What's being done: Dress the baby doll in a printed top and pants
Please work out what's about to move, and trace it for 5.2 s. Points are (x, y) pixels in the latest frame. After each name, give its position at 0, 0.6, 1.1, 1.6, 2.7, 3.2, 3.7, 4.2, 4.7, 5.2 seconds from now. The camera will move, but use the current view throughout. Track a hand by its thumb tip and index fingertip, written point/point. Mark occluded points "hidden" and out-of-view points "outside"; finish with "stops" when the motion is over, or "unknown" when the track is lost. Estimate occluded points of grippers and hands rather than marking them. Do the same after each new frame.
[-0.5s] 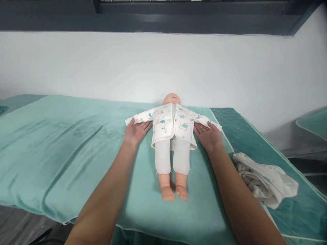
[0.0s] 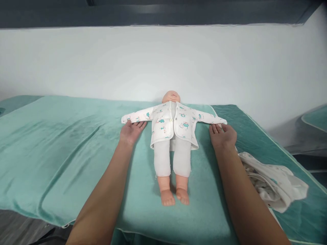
white printed baby top: (173, 122) (171, 118) (167, 115) (175, 125) (175, 129) (178, 128) (111, 154) stops
white printed baby pants: (272, 182) (272, 182) (272, 182) (272, 182) (272, 182) (272, 182) (265, 177) (198, 215) outside hidden
left hand: (131, 120)/(136, 115) (163, 130)/(160, 119) (158, 127)/(159, 126) (150, 136)/(145, 135) (150, 147)/(144, 133) (147, 147)/(149, 136) (150, 159)/(158, 154) outside/(174, 187) unknown
right hand: (221, 125)/(222, 124) (180, 132)/(182, 138) (183, 133)/(184, 134) (193, 140)/(198, 138) (195, 146)/(197, 138) (207, 154)/(206, 148) (265, 192)/(271, 178) (258, 212)/(224, 186) outside/(172, 192) unknown

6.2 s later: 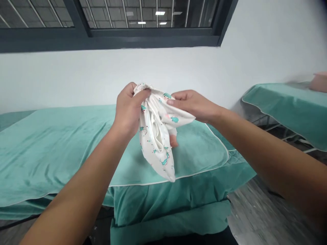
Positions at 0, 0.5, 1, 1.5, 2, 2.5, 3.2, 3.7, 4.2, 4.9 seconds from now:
baby doll: (173, 137) (173, 137) (173, 137) (173, 137) (173, 137) (173, 137) (173, 137) (173, 137) (173, 137) (170, 100)
white printed baby pants: (158, 127) (159, 133) (153, 137) (157, 128) (159, 130) (163, 128) (168, 142) (168, 152) (166, 146) (167, 131)
left hand: (152, 93)/(148, 97) (165, 111)/(164, 110) (162, 106)/(162, 112) (161, 118)/(161, 119) (161, 110)/(165, 114) (163, 95)/(173, 104) (179, 128)/(175, 129) (175, 138)/(173, 139) (181, 135)/(180, 134) (175, 115)/(173, 112)
right hand: (166, 106)/(172, 110) (160, 95)/(163, 102) (156, 99)/(159, 103) (162, 98)/(163, 103) (163, 100)/(159, 104) (166, 107)/(162, 112) (179, 135)/(176, 136) (177, 146)/(174, 141) (179, 136)/(178, 134) (182, 120)/(178, 118)

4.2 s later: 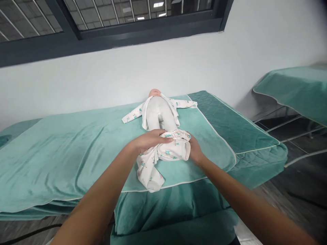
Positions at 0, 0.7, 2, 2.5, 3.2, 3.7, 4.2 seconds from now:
baby doll: (160, 118) (159, 107) (160, 114) stops
white printed baby pants: (161, 153) (162, 137) (156, 131) (155, 129) (159, 128) stops
left hand: (176, 142)/(176, 139) (170, 117)/(169, 113) (154, 113)/(154, 117) (153, 112)/(150, 117) (160, 123)/(160, 118) (151, 115)/(153, 114) (156, 118)/(156, 119)
right hand: (176, 141)/(176, 138) (179, 121)/(175, 120) (156, 113)/(157, 116) (153, 118)/(156, 119) (157, 111)/(161, 112) (154, 113)/(158, 115) (155, 110)/(157, 113)

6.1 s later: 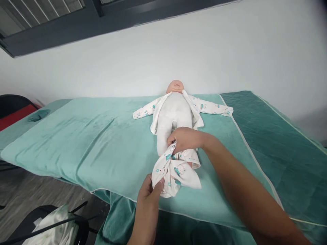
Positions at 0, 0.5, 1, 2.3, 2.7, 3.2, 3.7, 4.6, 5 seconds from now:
white printed baby pants: (175, 171) (175, 169) (170, 161) (169, 144) stops
left hand: (164, 177)/(164, 176) (163, 172)/(163, 170) (152, 151)/(152, 152) (148, 124)/(151, 122) (153, 111)/(154, 110) (157, 107)/(154, 111) (140, 109)/(139, 113) (143, 113)/(142, 109) (150, 102)/(151, 104)
right hand: (173, 156)/(174, 153) (173, 154)/(174, 151) (166, 149)/(173, 145) (180, 107)/(183, 111) (190, 111)/(195, 111) (194, 107)/(191, 110) (199, 109)/(206, 107) (208, 117)/(208, 112) (186, 115)/(188, 118)

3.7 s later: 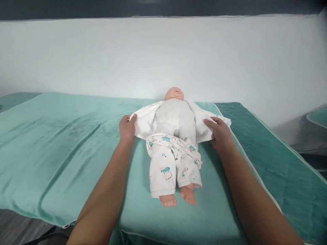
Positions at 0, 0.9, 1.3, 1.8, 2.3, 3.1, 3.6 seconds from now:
white printed baby pants: (173, 161) (173, 161) (173, 161) (173, 161) (174, 165) (173, 162) (172, 148)
left hand: (136, 115)/(134, 120) (139, 120)/(138, 115) (148, 107)/(147, 109) (146, 114)/(149, 111) (159, 153)/(157, 151) (159, 137)/(156, 138) (149, 120)/(146, 121)
right hand: (204, 120)/(209, 118) (211, 129)/(211, 123) (192, 127)/(194, 130) (189, 143)/(197, 152) (187, 155)/(190, 151) (191, 149)/(193, 150) (202, 128)/(202, 132)

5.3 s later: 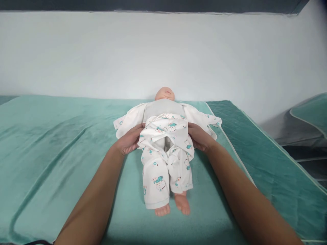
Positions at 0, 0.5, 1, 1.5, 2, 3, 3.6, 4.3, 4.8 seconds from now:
white printed baby pants: (167, 155) (166, 154) (164, 154) (159, 151) (164, 153) (163, 155) (163, 154) stops
left hand: (151, 131)/(151, 129) (151, 125)/(154, 129) (151, 127)/(154, 129) (141, 120)/(139, 123) (147, 120)/(149, 117) (151, 115)/(153, 113) (150, 113)/(150, 114) (145, 107)/(144, 109) (148, 119)/(148, 120)
right hand: (177, 131)/(177, 128) (171, 133)/(170, 119) (171, 132)/(171, 119) (178, 130)/(178, 124) (185, 126)/(186, 121) (180, 124)/(187, 126) (181, 118)/(182, 122) (179, 105)/(182, 112) (178, 117)/(182, 122)

